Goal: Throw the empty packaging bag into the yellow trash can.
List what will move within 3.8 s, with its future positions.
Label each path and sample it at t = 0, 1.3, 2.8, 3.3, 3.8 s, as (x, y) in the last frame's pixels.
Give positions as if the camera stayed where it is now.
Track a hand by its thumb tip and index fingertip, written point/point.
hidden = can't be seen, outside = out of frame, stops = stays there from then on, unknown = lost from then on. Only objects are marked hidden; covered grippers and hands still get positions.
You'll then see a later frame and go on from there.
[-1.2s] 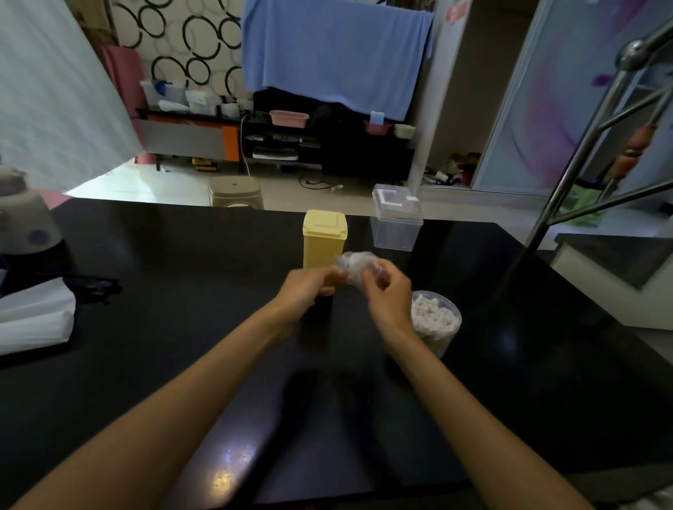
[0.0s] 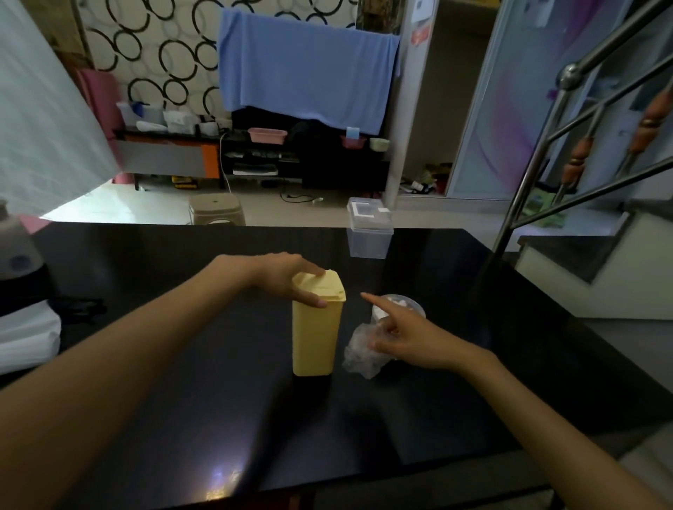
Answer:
crumpled clear plastic bag: (366, 350) (348, 354) (330, 292) hidden hidden
small yellow lidded trash can: (317, 326) (329, 325) (327, 322) (330, 328) (329, 311)
left hand: (326, 301)/(326, 269) (336, 301)/(339, 273) (329, 236)/(324, 247) (335, 286)/(337, 268) (331, 289)/(343, 268)
right hand: (370, 339)/(359, 289) (347, 346)/(342, 291) (332, 284)/(333, 279) (387, 275)/(375, 259) (373, 340)/(399, 301)

